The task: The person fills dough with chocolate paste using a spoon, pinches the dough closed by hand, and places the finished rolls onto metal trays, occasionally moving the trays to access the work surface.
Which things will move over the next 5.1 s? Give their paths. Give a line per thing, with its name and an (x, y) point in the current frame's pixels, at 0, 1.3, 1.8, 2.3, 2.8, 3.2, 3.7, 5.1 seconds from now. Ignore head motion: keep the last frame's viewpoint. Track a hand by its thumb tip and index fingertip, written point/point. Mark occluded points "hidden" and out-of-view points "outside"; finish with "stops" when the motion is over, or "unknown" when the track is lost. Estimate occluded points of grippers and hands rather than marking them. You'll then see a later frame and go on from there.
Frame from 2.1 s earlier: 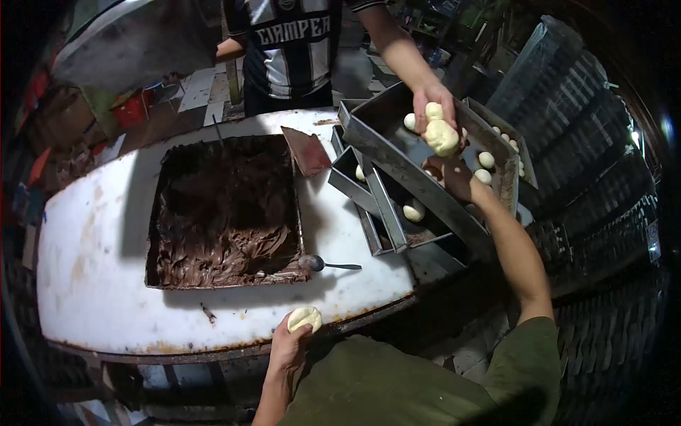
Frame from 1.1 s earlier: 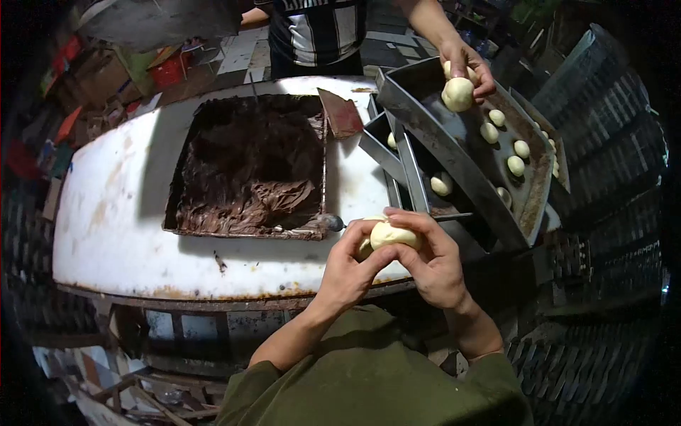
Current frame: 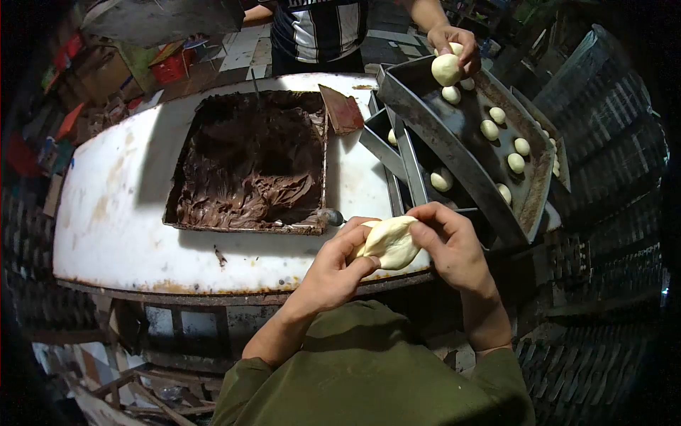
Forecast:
pale dough ball: (363, 245) (367, 256) (341, 264) (339, 273) stops
pale dough ball: (392, 242) (389, 230) (434, 258) (445, 290) (406, 269) (410, 256) (502, 259) (468, 135)
left hand: (375, 258)/(389, 236) (373, 247)/(385, 237) (355, 264)/(352, 243) (429, 281)/(432, 265) (396, 262)/(400, 243) (403, 244)/(412, 237) (499, 253)/(501, 238) (470, 210)/(477, 200)
right hand: (408, 228)/(403, 219) (393, 246)/(398, 219) (439, 248)/(431, 247) (444, 291)/(446, 277) (407, 269)/(415, 262) (415, 258)/(424, 250) (502, 261)/(508, 251) (468, 141)/(471, 126)

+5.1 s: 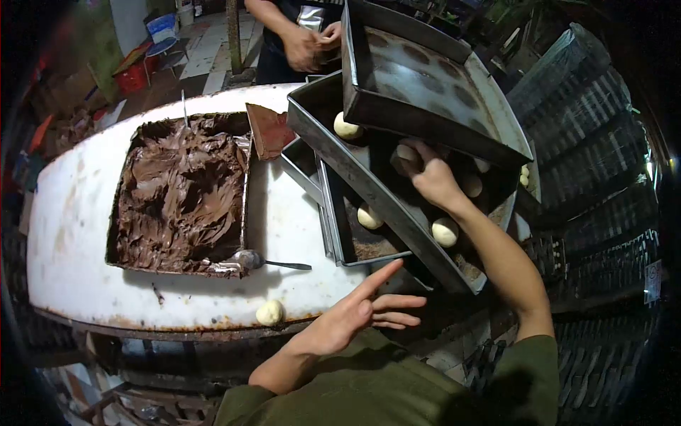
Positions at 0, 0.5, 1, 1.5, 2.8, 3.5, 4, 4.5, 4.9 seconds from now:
metal spoon: (268, 262) (268, 262) (268, 262) (268, 262) (268, 262) (235, 224) (214, 199) (195, 289) (257, 258)
metal baking tray with round stains: (426, 85) (426, 85) (434, 91) (429, 133) (432, 128) stops
pale dough ball: (270, 312) (270, 312) (270, 312) (270, 312) (278, 316) (235, 305) (184, 290) (172, 297) (224, 363)
pale dough ball: (404, 160) (401, 172) (416, 173) (416, 173) hidden hidden hidden hidden hidden
left hand: (364, 296)/(396, 260) (347, 335)/(342, 295) (364, 361)/(357, 342) (376, 361)/(374, 349) (245, 345)/(246, 313) (211, 334)/(207, 303) (143, 295)/(154, 281) (135, 329)/(140, 304) (221, 395)/(195, 362)
right hand: (404, 167)/(410, 146) (396, 190)/(388, 148) (491, 154)/(503, 140) (515, 221)/(524, 215) (241, 275)/(241, 265) (219, 210)/(209, 198) (207, 204)/(207, 196) (197, 290)/(173, 294) (269, 280)/(257, 266)

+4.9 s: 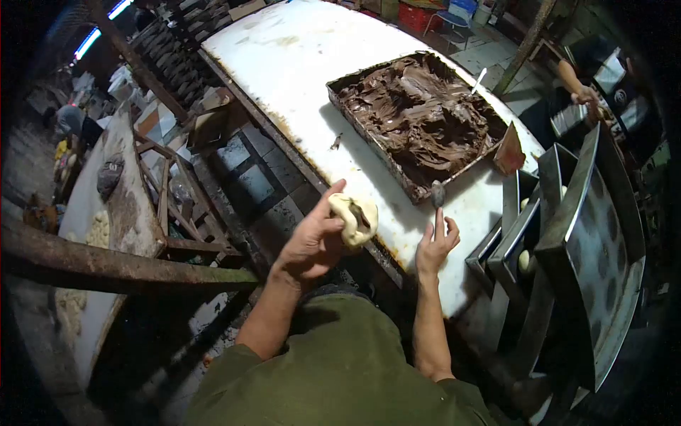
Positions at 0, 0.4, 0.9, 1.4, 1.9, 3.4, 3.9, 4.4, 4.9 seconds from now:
metal spoon: (438, 204) (435, 216) (435, 216) (435, 216) (435, 216) (435, 216) (435, 216) (442, 180) (447, 144)
pale dough ball: (354, 218) (343, 279) (416, 360) (529, 412) hidden (591, 304) stops
pale dough ball: hidden hidden hidden hidden hidden (473, 386) (425, 330) (380, 159) (342, 102)
left hand: (343, 222)/(351, 188) (345, 271)/(356, 253) (421, 351)/(433, 346) (529, 418)/(537, 408) (517, 391)/(525, 382) (449, 359)/(456, 343) (398, 327)/(419, 306) (389, 235)/(411, 215) (362, 153)/(377, 153)
right hand: (436, 222)/(444, 205) (340, 298)/(346, 291) (404, 385)/(422, 382) (520, 422)/(528, 418) (520, 382)/(522, 376) outside/(554, 420) (441, 278)/(443, 267) (433, 160)/(435, 148) (449, 140)/(448, 137)

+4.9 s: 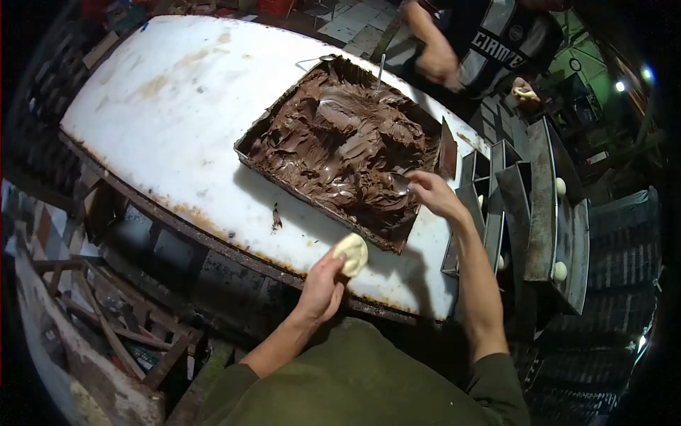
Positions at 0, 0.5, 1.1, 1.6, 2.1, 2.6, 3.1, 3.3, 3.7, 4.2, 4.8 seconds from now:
metal spoon: (404, 183) (405, 247) (414, 255) stops
pale dough ball: (350, 255) (380, 281) (432, 348) (462, 374) (519, 350) (534, 333) hidden hidden hidden (612, 310) (568, 284)
left hand: (343, 253)/(353, 240) (383, 304)/(396, 266) (439, 354)/(442, 335) (466, 376)/(470, 363) (529, 354)/(530, 348) (548, 335)/(546, 333) (528, 325)/(533, 317) (513, 340)/(514, 332) (504, 349)/(507, 341) (503, 354)/(502, 348) (515, 358)/(512, 351)
right hand: (413, 185)/(408, 178) (420, 262)/(419, 251) (457, 372)/(461, 368) (473, 393)/(479, 388) (528, 358)/(533, 353) (540, 339)/(541, 330) (520, 307)/(522, 301) (504, 316)/(504, 310) (512, 305)/(518, 301) (610, 316)/(615, 305) (565, 285)/(565, 278)

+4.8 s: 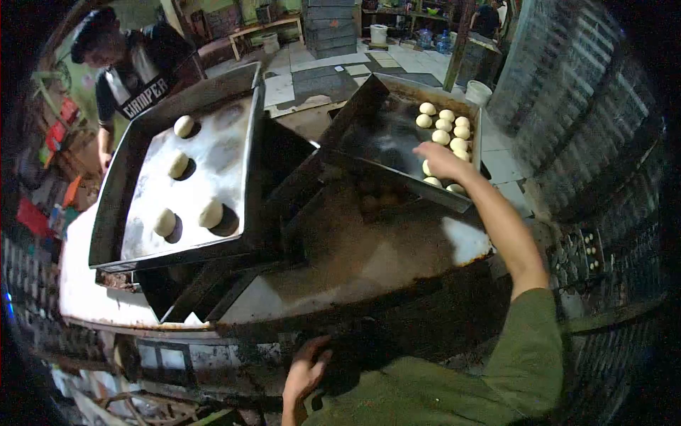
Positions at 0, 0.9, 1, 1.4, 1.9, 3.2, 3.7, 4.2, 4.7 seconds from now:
metal spoon: (152, 287) (152, 287) (152, 287) (145, 282) hidden (129, 294) (149, 286) stops
pale dough ball: (430, 167) outside outside (170, 383) (129, 320) (103, 311) (129, 359) (157, 392) (222, 357)
left hand: (328, 351)/(325, 338) outside outside/(198, 422) (160, 383)/(163, 376) (120, 332)/(123, 314) (94, 315)/(96, 301) (119, 359)/(122, 342) (149, 389)/(150, 378) (219, 366)/(214, 348)
right hand: (427, 156)/(417, 147) outside/(191, 421) (169, 423)/(171, 413) (143, 298)/(137, 284) (109, 257)/(108, 255) (126, 290)/(115, 290) (121, 329)/(123, 334) (157, 396)/(150, 386) (230, 361)/(231, 355)

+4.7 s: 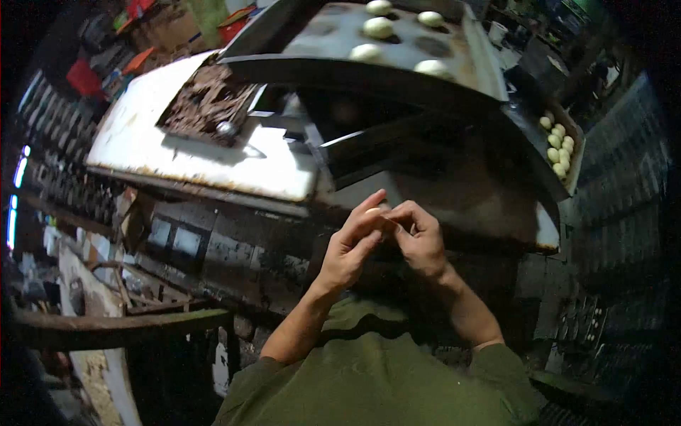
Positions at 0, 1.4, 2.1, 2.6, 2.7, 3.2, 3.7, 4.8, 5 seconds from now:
metal spoon: (236, 137) (236, 137) (236, 137) (236, 137) (236, 137) (236, 137) (236, 137) (240, 87) (226, 92)
pale dough ball: (376, 216) hidden hidden (297, 48) (297, 48) (297, 48) (297, 48) hidden hidden
pale dough ball: hidden (554, 153) (554, 153) (554, 153) (555, 153) (505, 161) (267, 307) (181, 150) (171, 151)
left hand: (376, 224)/(380, 201) (393, 207)/(402, 196) (357, 214)/(366, 205) (409, 229)/(412, 225) (430, 226)/(433, 224) (439, 217)/(442, 216) (258, 307)/(262, 287) (164, 149)/(177, 139) (156, 148)/(167, 140)
right hand: (385, 225)/(390, 217) (462, 221)/(472, 212) (263, 23)/(288, 34) (547, 91)/(550, 95) (551, 132)/(551, 133) (505, 173)/(510, 168) (243, 267)/(239, 265) (216, 84)/(217, 81) (210, 88)/(213, 84)

